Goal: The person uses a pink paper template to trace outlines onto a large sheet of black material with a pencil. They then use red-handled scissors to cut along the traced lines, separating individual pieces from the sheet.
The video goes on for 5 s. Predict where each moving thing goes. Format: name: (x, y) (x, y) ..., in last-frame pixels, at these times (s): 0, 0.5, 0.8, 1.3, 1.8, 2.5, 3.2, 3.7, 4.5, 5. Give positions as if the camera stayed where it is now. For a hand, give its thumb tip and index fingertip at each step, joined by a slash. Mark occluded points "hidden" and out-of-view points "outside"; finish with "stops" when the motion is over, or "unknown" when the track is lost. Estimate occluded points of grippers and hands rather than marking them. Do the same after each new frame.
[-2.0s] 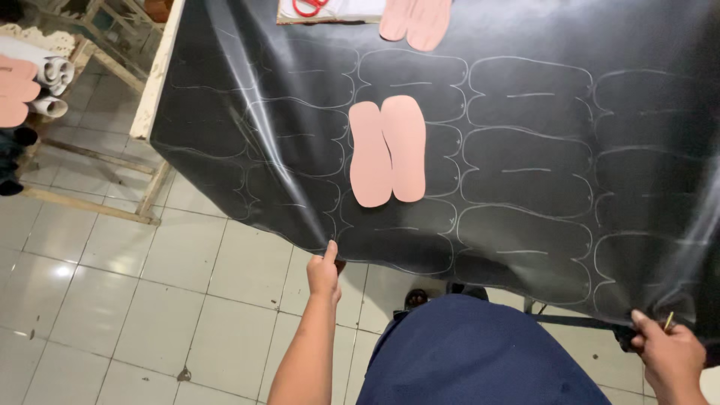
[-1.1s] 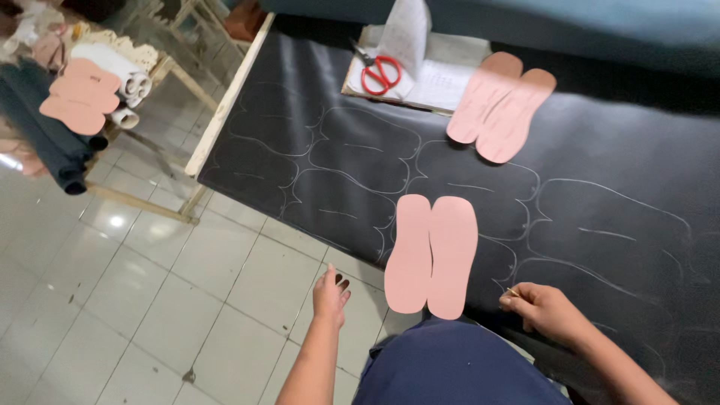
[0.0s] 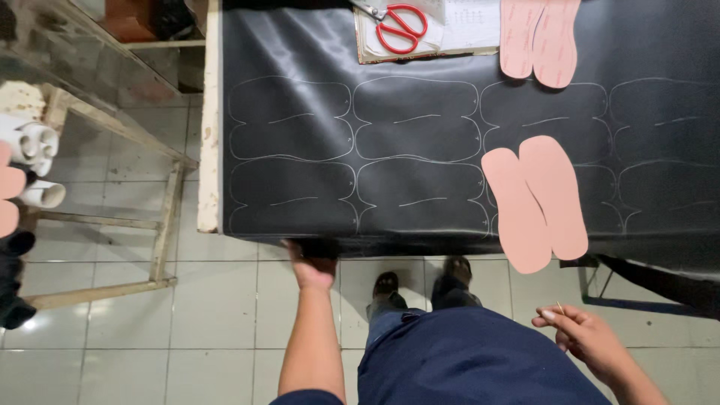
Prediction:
large black sheet of material: (461, 146) (448, 156) (450, 169) (458, 183) (446, 206) (445, 221) (440, 203) (422, 138) stops
pink double-sole paper template: (537, 204) (537, 204) (537, 204) (537, 204) (537, 204) (488, 253) (441, 278) (406, 200) (372, 200) (372, 200)
thin yellow pencil: (560, 309) (599, 292) (618, 299) (615, 332) (592, 342) (551, 305) (501, 259) (505, 162) (511, 7) hidden
large blue-grey roll of material: outside outside outside outside outside outside outside outside (430, 28) (415, 18)
left hand: (289, 239)/(308, 226) (305, 282)/(307, 268) (295, 287)/(289, 273) (282, 313)/(273, 301) (278, 352)/(264, 332) (275, 356)/(258, 334) (264, 350)/(249, 349) (290, 234)/(264, 220) (294, 93)/(259, 83) (297, 57)/(255, 34)
right hand: (548, 314)/(540, 316) (582, 263)/(570, 270) (592, 280)/(600, 292) (585, 320)/(596, 333) (572, 335)/(570, 347) (511, 288)/(510, 286) (483, 271)/(487, 278) (468, 188)/(464, 185) (493, 61)/outside (511, 52)/outside

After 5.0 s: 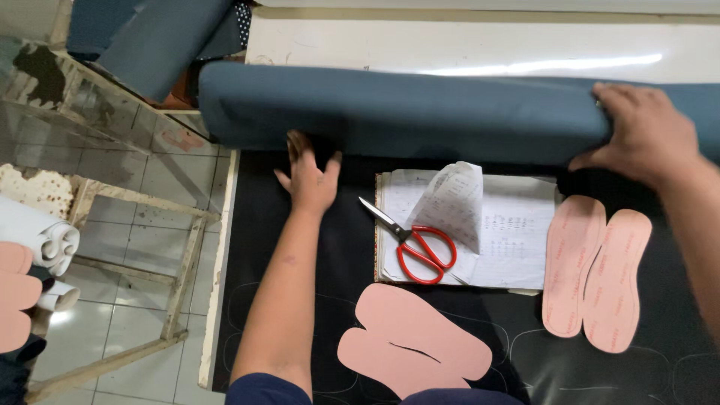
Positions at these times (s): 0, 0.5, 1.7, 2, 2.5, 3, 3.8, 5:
pink double-sole paper template: (414, 349) (414, 349) (414, 349) (414, 349) (414, 349) (414, 349) (410, 337) (345, 330)
thin yellow pencil: hidden hidden (564, 73) (562, 37) hidden hidden (503, 359) hidden
large blue-grey roll of material: (467, 115) (470, 49) (452, 42) (449, 37) hidden hidden hidden hidden
open notebook: (465, 228) (465, 228) (497, 140) (498, 138) (503, 131) (516, 117) (500, 122) (500, 122)
left hand: (339, 155)/(296, 129) (354, 136)/(338, 111) (424, 228)/(421, 193) (445, 203)/(443, 172) (447, 190)/(442, 157) (444, 167)/(440, 125) (378, 353)/(358, 312) (352, 345)/(353, 319)
right hand: (578, 171)/(605, 87) (440, 309)/(426, 268) (554, 90)/(596, 27) (560, 49)/(578, 27) unknown

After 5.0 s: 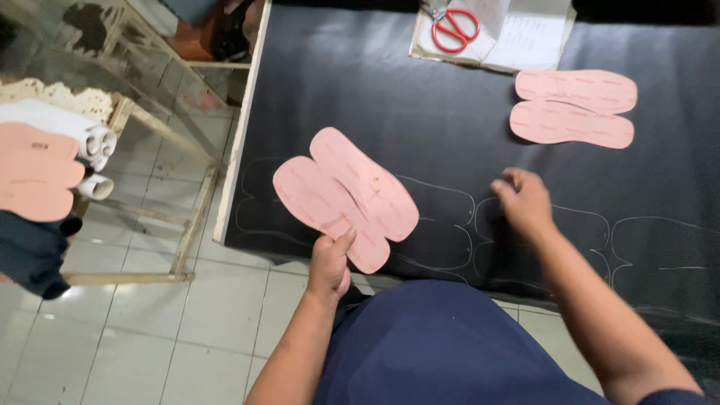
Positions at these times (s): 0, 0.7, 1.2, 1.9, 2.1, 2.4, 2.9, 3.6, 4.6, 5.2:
pink double-sole paper template: (347, 199) (287, 174) outside (19, 192) stops
pink double-sole paper template with red print: (574, 108) hidden hidden (352, 160) (334, 145) (306, 129) (300, 129) (302, 132) (306, 133) (309, 133)
left hand: (352, 230)/(354, 214) (274, 219)/(276, 206) (35, 201)/(38, 195) (302, 195)/(299, 181) (294, 184)/(287, 164) (278, 169)/(267, 148) (276, 168)/(269, 153) stops

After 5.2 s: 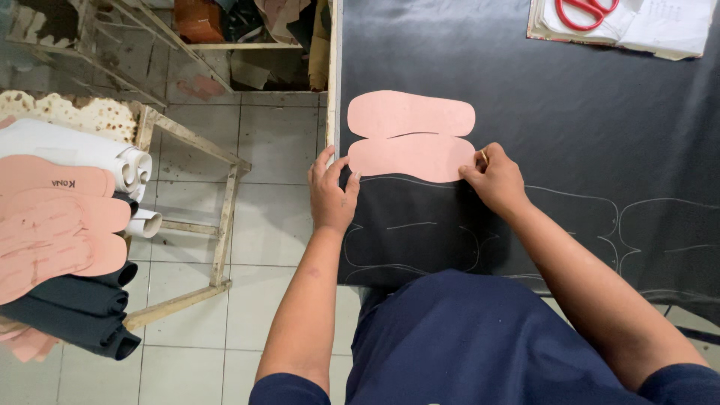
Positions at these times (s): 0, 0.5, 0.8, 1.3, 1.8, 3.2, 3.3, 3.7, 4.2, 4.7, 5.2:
thin yellow pencil: (484, 156) (461, 136) (407, 138) (374, 147) (343, 156) (475, 98) (484, 105) (472, 98) (480, 129) (475, 153) (448, 144)
left hand: (358, 176)/(348, 161) (438, 184)/(435, 172) (450, 188)/(443, 161) (448, 195)/(447, 174) (450, 192)/(452, 164) (434, 188)/(436, 167) (432, 188)/(436, 171) (423, 173)/(434, 173) (429, 173)/(433, 169) (426, 166)/(430, 165) (420, 127)/(433, 152)
right hand: (462, 167)/(480, 162) (451, 152)/(462, 138) (409, 146)/(411, 145) (402, 168)/(405, 167) (342, 158)/(348, 158) (467, 102)/(469, 99) (471, 111)/(473, 108) (479, 92)/(479, 94) (475, 130)/(479, 128) (474, 150)/(478, 149) (416, 181)/(418, 175)

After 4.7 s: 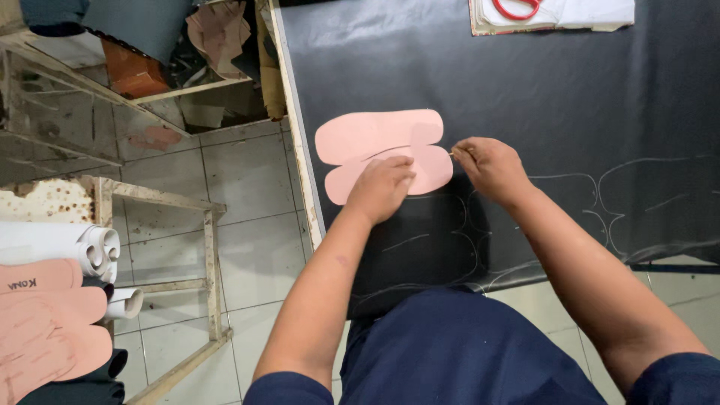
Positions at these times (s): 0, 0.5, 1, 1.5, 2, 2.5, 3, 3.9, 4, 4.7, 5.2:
pink double-sole paper template with red print: (382, 154) (382, 154) (382, 154) (382, 154) (382, 154) (382, 154) (353, 153) (335, 157) (335, 156) (504, 140) (491, 130)
thin yellow pencil: (454, 154) (426, 152) (398, 150) (374, 159) (475, 153) (495, 163) (516, 173) (569, 176) (570, 176) (570, 154) (570, 138)
left hand: (410, 178)/(413, 175) (394, 140)/(412, 160) (407, 191)/(411, 176) (409, 193)/(406, 181) (411, 194)/(413, 175) (406, 192)/(403, 170) (413, 184)/(391, 163) (318, 181)/(266, 179) (309, 177)/(266, 178) (441, 169)/(435, 165) (443, 181)/(429, 159)
right hand: (453, 152)/(456, 150) (404, 195)/(404, 189) (400, 148)/(397, 147) (385, 153)/(384, 151) (467, 158)/(462, 155) (432, 160)/(440, 159) (504, 188)/(500, 184) (552, 185)/(549, 182) (553, 185)/(549, 183) (577, 151)/(565, 147) (548, 147)/(552, 135)

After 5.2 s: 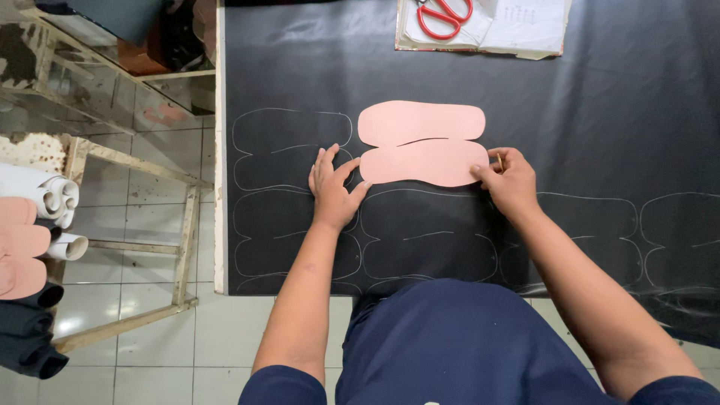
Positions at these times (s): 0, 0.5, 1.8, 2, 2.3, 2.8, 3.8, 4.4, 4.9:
thin yellow pencil: (499, 161) (496, 161) (495, 163) (495, 164) (493, 164) (488, 161) (357, 160) (354, 123) (433, 105)
left hand: (369, 185)/(358, 162) (365, 187)/(360, 170) (363, 187)/(357, 172) (363, 187)/(357, 172) (363, 188)/(357, 172) (369, 186)/(367, 178) (437, 201)/(441, 187) (429, 196)/(428, 178) (426, 198)/(430, 172)
right hand: (475, 167)/(486, 156) (472, 167)/(485, 157) (470, 172)/(485, 165) (469, 171)/(484, 165) (470, 172)/(484, 167) (469, 172)/(488, 166) (356, 165)/(359, 163) (354, 131)/(359, 128) (430, 104)/(434, 101)

